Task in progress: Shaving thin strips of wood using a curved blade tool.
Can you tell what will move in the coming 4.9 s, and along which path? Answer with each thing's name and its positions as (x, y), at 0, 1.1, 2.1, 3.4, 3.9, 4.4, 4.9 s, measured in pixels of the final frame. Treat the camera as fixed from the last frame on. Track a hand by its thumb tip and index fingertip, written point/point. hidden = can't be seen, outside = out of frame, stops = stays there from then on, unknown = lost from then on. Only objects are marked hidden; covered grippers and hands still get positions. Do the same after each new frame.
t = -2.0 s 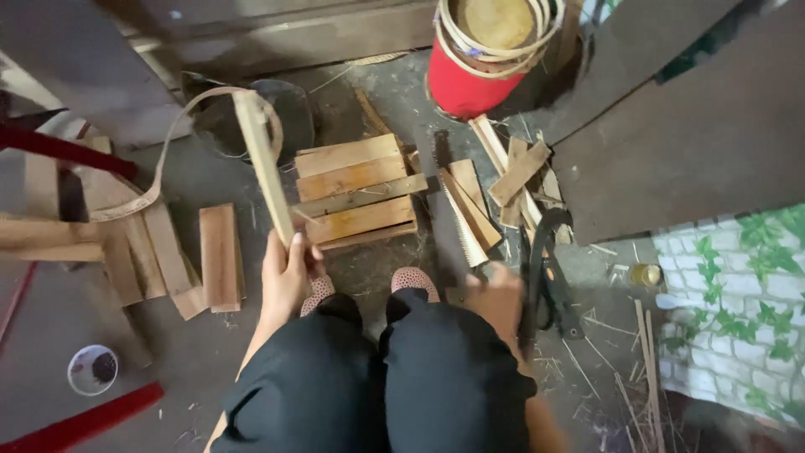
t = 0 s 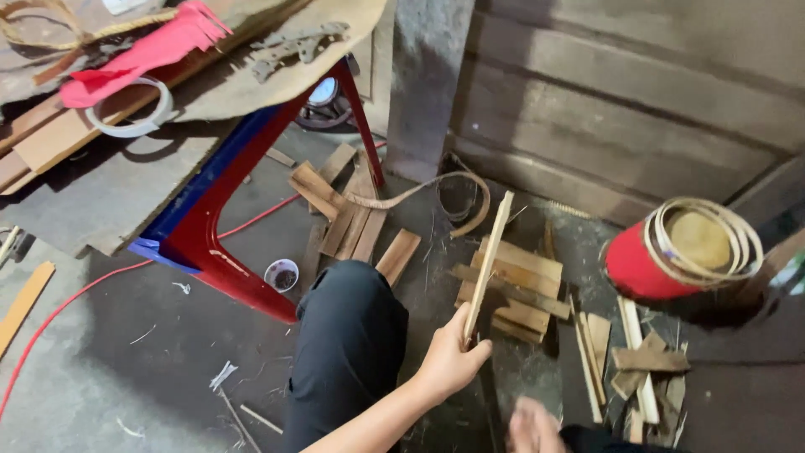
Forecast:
pale bamboo strip: (487, 269) (481, 342) (472, 352) (476, 369) (476, 385) (457, 383) (474, 370)
curved billhook blade: hidden (455, 413) (497, 424) (472, 424) (449, 422) (469, 411) (455, 418)
left hand: (487, 342)/(481, 332) (466, 362)/(485, 373) (457, 377)/(472, 382) (424, 408)/(424, 430) (401, 408)/(397, 438) (383, 402)/(401, 427) (406, 389)/(420, 411)
right hand: (516, 415)/(519, 399) (447, 445)/(441, 429) (501, 426)/(490, 380) (461, 441)/outside (445, 452)/outside (461, 438)/outside (435, 451)/(436, 442)

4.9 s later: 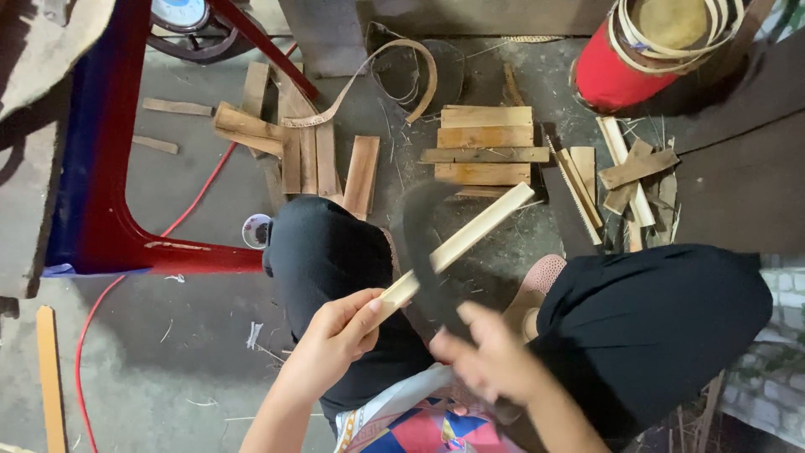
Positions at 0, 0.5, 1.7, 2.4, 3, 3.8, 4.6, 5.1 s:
pale bamboo strip: (443, 257) (440, 263) (432, 258) (428, 260) (419, 266) (425, 260) (453, 244) (446, 244)
curved billhook blade: (443, 305) (423, 325) (434, 310) (446, 291) (451, 293) (448, 292) (437, 311) (432, 305)
left hand: (379, 301)/(403, 313) (385, 305)/(398, 326) (387, 292)/(377, 325) (377, 295)/(382, 326) (363, 297)/(386, 317) (380, 288)/(393, 314) (424, 261)/(410, 294) (385, 272)/(414, 296)
right hand: (431, 339)/(432, 330) (425, 374)/(431, 316) (449, 349)/(449, 306) (459, 333)/(460, 303) (457, 326)/(462, 296) (447, 314)/(454, 292) (441, 344)/(468, 330) (450, 351)/(458, 315)

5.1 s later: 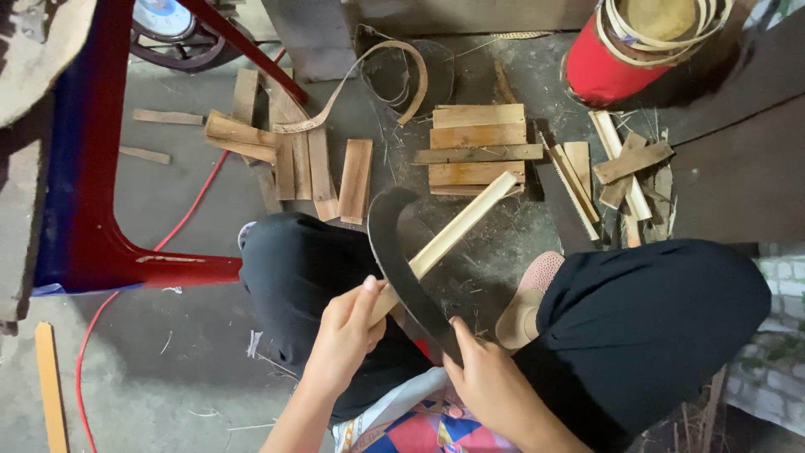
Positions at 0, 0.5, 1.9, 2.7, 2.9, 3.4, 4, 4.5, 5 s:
pale bamboo strip: (435, 249) (426, 255) (427, 264) (472, 259) (474, 257) (459, 257) (407, 313) (416, 327) (396, 299)
curved billhook blade: (425, 310) (438, 290) (497, 276) (500, 275) (498, 276) (482, 273) (455, 301) (449, 299) (425, 303)
left hand: (374, 280)/(405, 302) (367, 290)/(383, 317) (376, 303)/(397, 323) (426, 301)/(440, 289) (436, 280)/(446, 268) (447, 272)/(441, 299) (404, 317)/(399, 346) (423, 296)/(420, 327) (396, 301)/(387, 326)
right hand: (445, 356)/(452, 319) (451, 336)/(460, 303) (498, 272)/(460, 255) (511, 261)/(461, 238) (511, 263)/(464, 242) (487, 288)/(476, 246) (468, 314)/(448, 274) (455, 310)/(440, 277) (431, 339)/(442, 311)

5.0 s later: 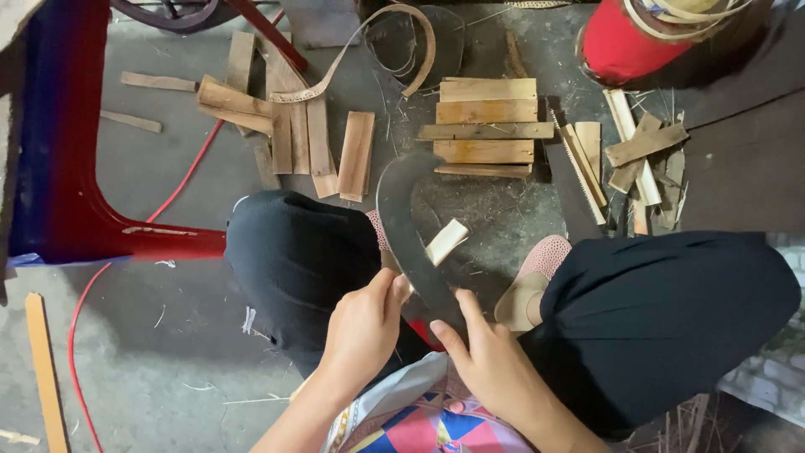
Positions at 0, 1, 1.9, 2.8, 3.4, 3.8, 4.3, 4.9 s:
pale bamboo strip: (400, 279) (377, 286) (353, 302) (354, 298) (344, 310) (399, 304) (434, 294) (426, 263)
curved billhook blade: (430, 284) (455, 264) (500, 249) (457, 264) (542, 240) (480, 268) (517, 265) (509, 257)
left hand: (400, 282)/(390, 308) (384, 272)/(374, 297) (364, 279)/(356, 304) (365, 277)/(361, 301) (354, 287)/(352, 306) (422, 276)/(404, 305) (406, 283)/(415, 269) (407, 299)/(416, 319)
right hand: (436, 323)/(447, 294) (463, 312)/(475, 285) (500, 285)/(494, 286) (472, 311)/(483, 290) (542, 253)/(518, 269) (495, 290)/(463, 251) (529, 272)/(534, 336) (518, 272)/(488, 230)

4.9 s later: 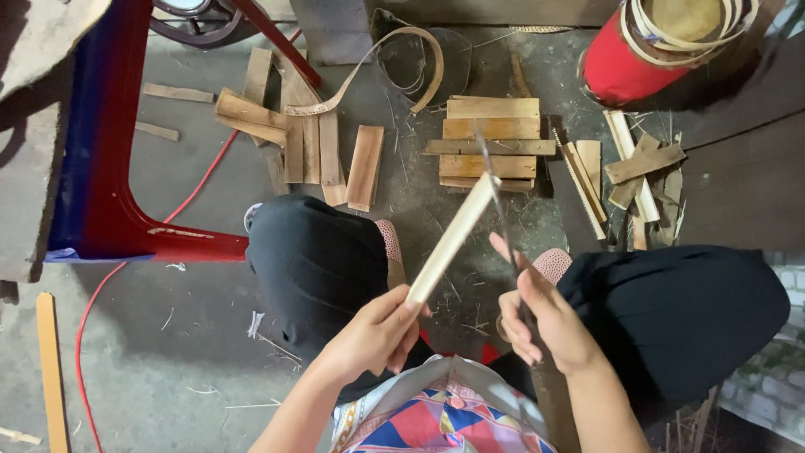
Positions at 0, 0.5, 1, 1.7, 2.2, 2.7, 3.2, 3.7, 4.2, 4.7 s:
pale bamboo strip: (435, 267) (437, 242) (427, 240) (431, 253) (457, 243) (444, 258) (461, 232) (476, 211) (450, 208) (421, 221)
curved billhook blade: (513, 262) (436, 286) (495, 272) (511, 287) (535, 287) (532, 291) (561, 274) (561, 269) (453, 272) (422, 278)
left hand: (416, 300)/(424, 319) (424, 272)/(432, 300) (419, 273)/(437, 288) (461, 283)/(473, 278) (390, 241)/(379, 215) (382, 176)/(370, 202) (453, 219)/(443, 211) (431, 215)/(435, 226) (413, 255)/(425, 263) (389, 259)/(395, 259)
right hand: (522, 275)/(494, 237) (449, 318)/(447, 277) (501, 318)/(483, 262) (502, 313)/(486, 264) (507, 321)/(507, 263) (503, 333)/(501, 268) (534, 291)/(544, 258) (562, 283)/(543, 263) (464, 306)/(466, 281) (433, 313)/(444, 287)

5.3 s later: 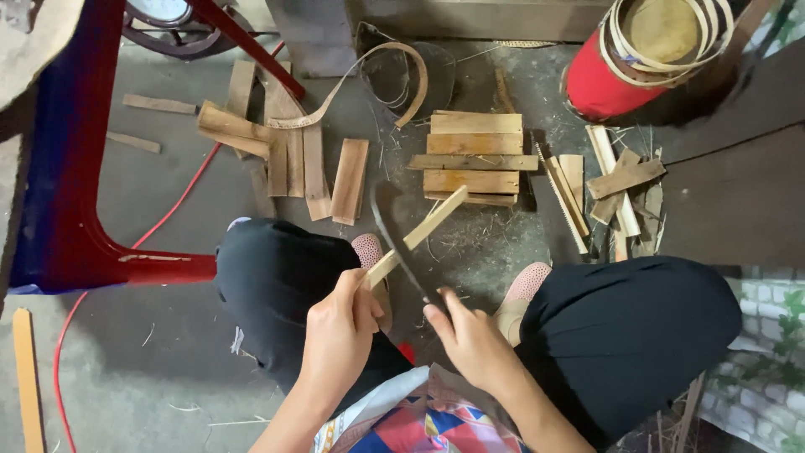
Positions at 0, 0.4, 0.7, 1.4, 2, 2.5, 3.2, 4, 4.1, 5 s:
pale bamboo strip: (405, 247) (407, 240) (412, 242) (437, 252) (409, 251) (406, 259) (396, 261) (400, 251) (400, 250) (398, 277)
curved billhook blade: (415, 279) (427, 269) (484, 250) (451, 273) (420, 274) (425, 274) (434, 271) (393, 318) (407, 295) (404, 292)
left hand: (365, 286)/(373, 283) (356, 298)/(374, 278) (352, 290)/(369, 286) (402, 325)/(405, 323) (379, 306)/(378, 325) (369, 315)/(367, 332) (358, 317)/(358, 338) (379, 294)/(392, 318) (376, 298)/(393, 313) (355, 320)/(373, 347)
right hand: (431, 303)/(445, 287) (434, 296)/(448, 278) (485, 260)/(463, 238) (460, 285)/(431, 248) (430, 309)/(445, 290) (432, 307)/(448, 290) (440, 304)/(456, 290) (413, 348)/(419, 318) (422, 330)/(432, 305) (439, 348)/(453, 312)

